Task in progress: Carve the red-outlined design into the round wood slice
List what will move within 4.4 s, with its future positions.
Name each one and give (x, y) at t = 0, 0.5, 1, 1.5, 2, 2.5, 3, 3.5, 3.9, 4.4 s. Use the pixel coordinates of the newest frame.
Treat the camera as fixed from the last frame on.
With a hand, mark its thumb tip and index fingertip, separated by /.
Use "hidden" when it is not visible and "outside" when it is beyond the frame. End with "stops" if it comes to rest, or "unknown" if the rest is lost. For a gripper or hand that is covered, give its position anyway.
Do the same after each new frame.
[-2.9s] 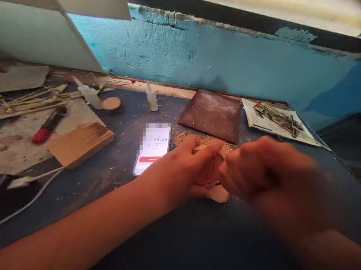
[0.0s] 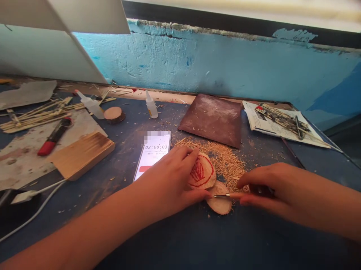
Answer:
round wood slice with red design: (201, 172) (202, 175) (205, 177) (206, 176) (206, 176) (204, 183) (204, 177) stops
wooden-handled carving tool: (241, 196) (241, 181) (235, 187) (235, 191) (234, 194) hidden hidden hidden hidden (227, 196)
left hand: (211, 193)/(200, 156) (206, 197)/(206, 159) (207, 201)/(214, 163) (207, 199)/(212, 163) (207, 202)/(214, 165) (205, 198)/(215, 182) (200, 196)/(220, 176) (204, 198)/(220, 171) (204, 198)/(216, 187) (202, 198)/(219, 169)
right hand: (237, 198)/(254, 205) (246, 187)/(240, 172) (244, 192)/(249, 188) (251, 197)/(249, 198) (241, 205)/(237, 201) (207, 177)/(209, 192) (250, 187)/(254, 231) (265, 172)/(277, 237) (238, 162)/(241, 211) (268, 163)/(281, 218)

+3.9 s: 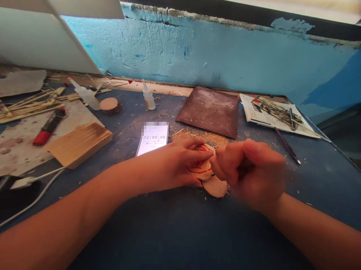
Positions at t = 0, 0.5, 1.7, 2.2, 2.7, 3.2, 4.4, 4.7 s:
wooden-handled carving tool: hidden (222, 173) (221, 173) (223, 168) (226, 164) hidden hidden (223, 160)
left hand: (201, 182)/(213, 173) (199, 183)/(215, 156) (199, 185)/(212, 156) (200, 185)/(212, 171) (199, 185)/(211, 156) (200, 185)/(210, 170) (201, 185)/(209, 172) (200, 184)/(212, 159)
right hand: (233, 142)/(235, 187) (259, 139)/(269, 188) (283, 132)/(260, 207) (238, 120)/(234, 176) (264, 108)/(269, 161) (236, 115)/(234, 167) (236, 116)/(229, 169) (232, 109)/(239, 142)

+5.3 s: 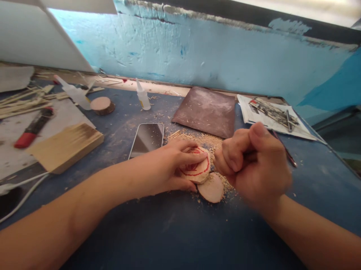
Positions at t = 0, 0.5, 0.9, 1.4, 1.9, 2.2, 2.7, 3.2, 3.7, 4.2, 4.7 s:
round wood slice with red design: (197, 166) (197, 166) (196, 166) (196, 169) (198, 176) (196, 176) (195, 174) stops
wooden-handled carving tool: (216, 166) (214, 167) (222, 166) (225, 173) (223, 182) (221, 183) (218, 183) (220, 179) (221, 176) stops
left hand: (194, 189)/(207, 167) (193, 187)/(207, 163) (193, 188)/(207, 158) (199, 192)/(211, 162) (203, 200)/(215, 171) (210, 202)/(208, 190) (203, 195)/(212, 164) (209, 200)/(208, 178) (201, 195)/(210, 164) (205, 196)/(208, 176) (201, 196)/(211, 163)
right hand: (252, 113)/(240, 172) (222, 106)/(224, 143) (271, 101)/(264, 163) (277, 103)/(265, 174) (264, 116)/(269, 195) (221, 151)/(231, 207) (262, 122)/(271, 202) (234, 156)/(236, 213) (240, 115)/(252, 156) (232, 153)/(236, 210) (245, 118)/(258, 162)

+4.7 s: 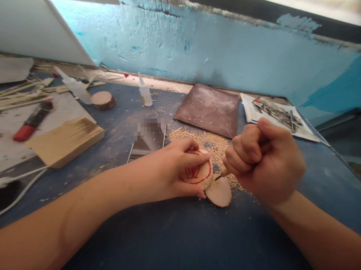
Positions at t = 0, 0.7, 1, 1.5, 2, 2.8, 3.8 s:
wooden-handled carving tool: (223, 174) (219, 178) (217, 180) (220, 177) (221, 179) hidden hidden
left hand: (203, 195)/(213, 162) (209, 199)/(208, 182) (202, 197)/(209, 175) (201, 195)/(213, 162) (203, 196)/(214, 161) (205, 194)/(202, 178) (203, 199)/(209, 176)
right hand: (254, 116)/(265, 162) (230, 123)/(235, 177) (258, 113)/(254, 178) (269, 122)/(267, 195) (273, 117)/(279, 191) (228, 118)/(231, 182) (245, 107)/(246, 172)

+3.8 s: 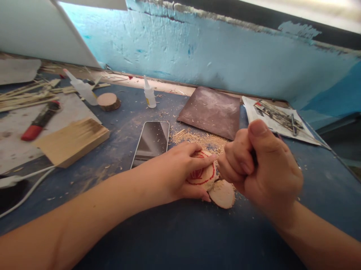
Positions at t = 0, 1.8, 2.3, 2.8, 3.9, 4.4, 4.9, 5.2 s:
right hand: (254, 112)/(253, 173) (245, 114)/(244, 174) (246, 103)/(245, 163) (225, 134)/(242, 183) (216, 156)/(231, 203) (232, 174)/(240, 214) (223, 141)/(243, 183) (246, 129)/(251, 184)

